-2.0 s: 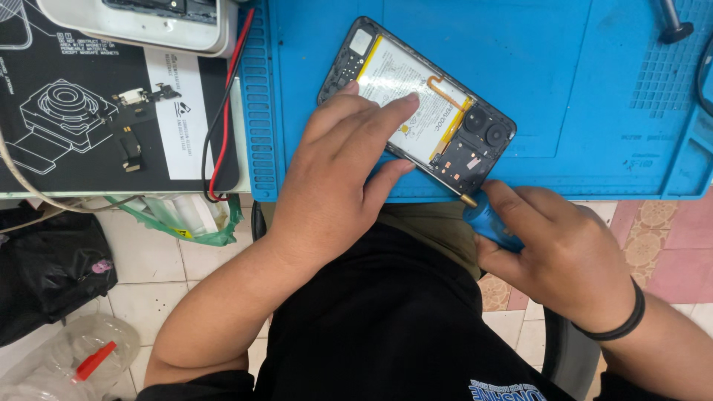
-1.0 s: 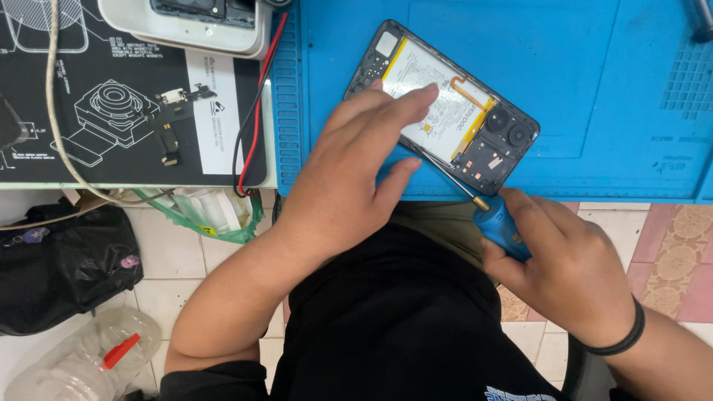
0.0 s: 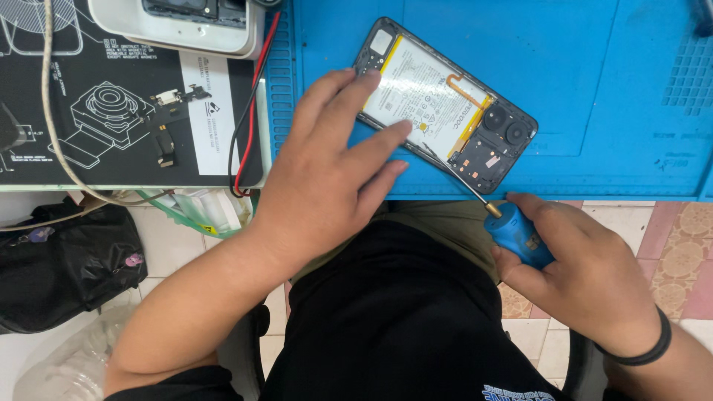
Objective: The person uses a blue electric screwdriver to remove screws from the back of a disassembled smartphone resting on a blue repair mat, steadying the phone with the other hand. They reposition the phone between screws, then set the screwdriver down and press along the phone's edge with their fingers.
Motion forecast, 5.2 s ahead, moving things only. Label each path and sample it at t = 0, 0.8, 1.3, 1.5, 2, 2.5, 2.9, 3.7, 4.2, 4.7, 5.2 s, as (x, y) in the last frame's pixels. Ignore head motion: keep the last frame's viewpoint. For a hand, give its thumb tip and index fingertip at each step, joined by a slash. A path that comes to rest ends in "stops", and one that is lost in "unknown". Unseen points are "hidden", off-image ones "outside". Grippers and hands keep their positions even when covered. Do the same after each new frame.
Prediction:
blue electric screwdriver: (515, 232) (517, 231) (512, 232) (518, 233) (558, 259) (554, 249) (469, 280) (472, 299) (466, 287) (518, 288) (576, 222)
left hand: (398, 167)/(406, 128) (404, 172)/(409, 145) (392, 155)/(417, 141) (390, 159)/(415, 145) (365, 292)/(314, 301) (198, 184)/(176, 175) (310, 246)/(316, 227) (260, 252)/(265, 244) (177, 151)/(174, 165) (179, 154)/(180, 165) (200, 192)/(182, 211)
right hand: (496, 251)/(515, 198) (496, 252)/(514, 198) (496, 253)/(511, 197) (506, 252)/(514, 201) (560, 270)/(556, 215) (569, 264)/(534, 210) (462, 301)/(444, 267) (451, 317)/(445, 297) (448, 301)/(445, 283) (511, 318)/(489, 260) (561, 255)/(557, 189)

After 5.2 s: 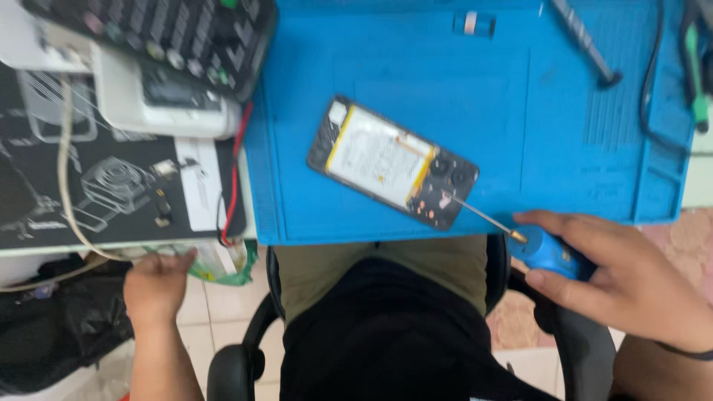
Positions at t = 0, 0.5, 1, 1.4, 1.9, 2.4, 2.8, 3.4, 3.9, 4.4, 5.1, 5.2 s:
blue electric screwdriver: (545, 251) (532, 197) (526, 197) (530, 200) (549, 205) (538, 204) (528, 203) (531, 203) (524, 198) (513, 192) (510, 180) (512, 174)
left hand: (199, 243)/(182, 262) outside/(285, 273) unknown
right hand: (535, 283)/(524, 221) (520, 219)/(513, 176) (513, 216)/(506, 167) (512, 228)/(516, 175) (537, 229)/(545, 183) (529, 228)/(535, 181) (519, 225)/(527, 182) (535, 236)/(524, 174) (523, 232)/(513, 167) (510, 226)/(501, 152) (510, 215)/(495, 143) (515, 203)/(498, 135)

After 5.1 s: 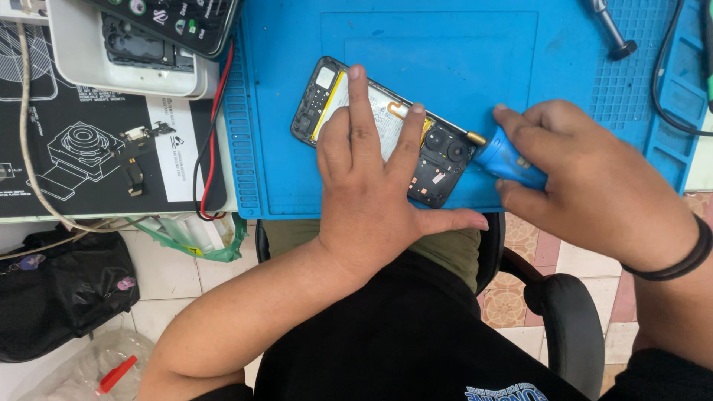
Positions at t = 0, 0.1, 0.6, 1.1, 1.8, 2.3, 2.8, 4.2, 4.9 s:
blue electric screwdriver: (507, 158) (509, 151) (499, 137) (498, 124) (493, 129) (483, 124) (493, 127) (483, 114) (479, 301)
left hand: (482, 228)/(416, 107) (483, 224)/(415, 101) (487, 222)/(400, 98) (484, 213)/(403, 90) (477, 213)/(405, 100) (479, 207)/(397, 95) (482, 204)/(403, 94) (446, 171)/(385, 92) (368, 309)/(364, 292)
right hand: (505, 194)/(494, 118) (510, 183)/(497, 109) (505, 170)/(485, 93) (500, 156)/(485, 90) (504, 160)/(477, 91) (493, 155)/(468, 84) (500, 161)/(475, 97) (485, 150)/(471, 85) (481, 330)/(441, 285)

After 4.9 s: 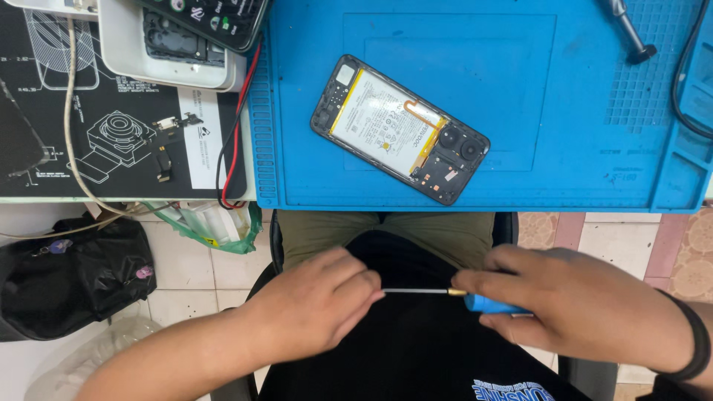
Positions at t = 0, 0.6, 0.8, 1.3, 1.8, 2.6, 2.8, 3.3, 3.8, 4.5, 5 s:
opened smartphone with exposed battery: (400, 130) (400, 130) (400, 130) (400, 130) (400, 130) (400, 130) (400, 131) (392, 124) stops
blue electric screwdriver: (489, 302) (597, 252) (593, 220) (588, 215) (593, 214) (582, 238) (529, 298) (506, 267) (497, 225) (494, 212) (492, 209)
left hand: (378, 303)/(375, 286) (206, 202)/(201, 224) (222, 202)/(201, 222) (217, 202)/(209, 215) (207, 198)/(205, 207) (441, 242)/(436, 200) (432, 221)/(470, 128) (443, 176)/(433, 95) (443, 211)/(480, 144) (448, 215)/(474, 124) (458, 209)/(486, 122)
right hand: (490, 331)/(452, 285) (579, 278)/(568, 226) (574, 245)/(569, 191) (571, 239)/(572, 185) (582, 243)/(573, 170) (562, 265)/(575, 215) (525, 306)/(506, 265) (504, 271)/(495, 232) (478, 240)/(492, 184) (476, 226)/(495, 182) (476, 219)/(498, 183)

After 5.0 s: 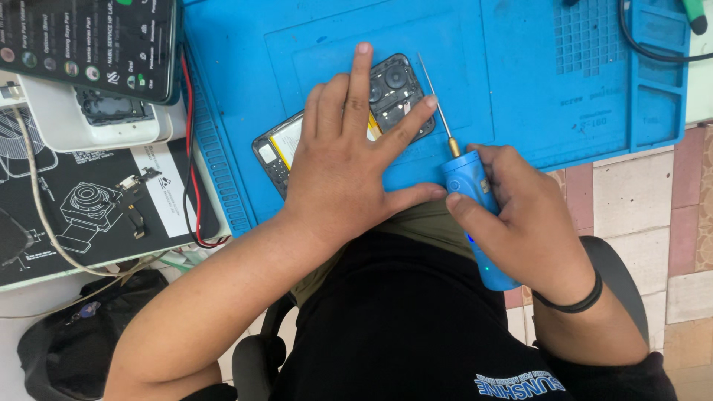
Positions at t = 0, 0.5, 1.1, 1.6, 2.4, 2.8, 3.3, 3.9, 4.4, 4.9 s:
left hand: (434, 194)/(434, 103) (437, 191)/(437, 99) (430, 184)/(429, 92) (431, 183)/(427, 88) (432, 179)/(427, 86) (432, 180)/(427, 85) (432, 177)/(424, 84) (431, 180)/(426, 86) (430, 181)/(424, 86) (435, 178)/(437, 90)
right hand: (455, 200)/(470, 158) (456, 209)/(464, 158) (454, 205)/(461, 156) (453, 204)/(466, 158) (455, 208)/(462, 155) (456, 205)/(463, 153) (454, 205)/(459, 150) (455, 207)/(458, 149) (455, 200)/(464, 138) (462, 206)/(471, 148)

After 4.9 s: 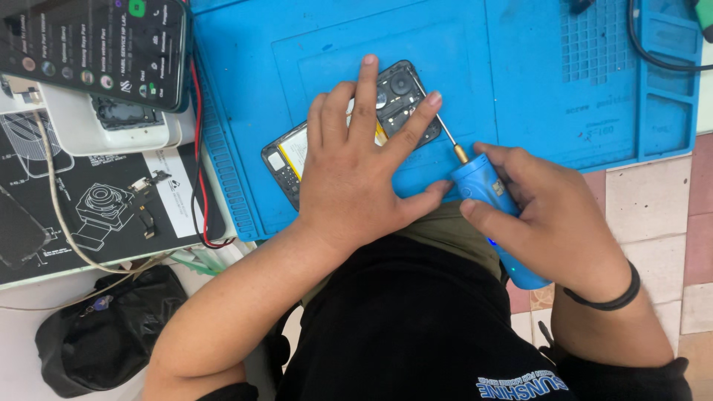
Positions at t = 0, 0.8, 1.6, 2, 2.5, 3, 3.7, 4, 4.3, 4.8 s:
blue electric screwdriver: (483, 192) (481, 183) (494, 182) (493, 180) (501, 179) (502, 180) (471, 264) (460, 292) (495, 265) (474, 256)
left hand: (440, 183)/(442, 97) (437, 178)/(431, 91) (419, 113)/(408, 64) (408, 110)/(391, 56) (439, 172)/(437, 117) (419, 152)/(412, 144) (382, 248)/(386, 238) (367, 292)/(364, 290) (273, 294)/(274, 291) (184, 234)/(183, 229)
right hand: (466, 211)/(477, 153) (463, 203)/(471, 144) (481, 203)/(478, 142) (483, 200)/(480, 141) (491, 191)/(489, 137) (495, 195)/(491, 139) (467, 293)/(436, 241) (444, 314)/(440, 293) (474, 280)/(473, 267) (454, 264)/(453, 259)

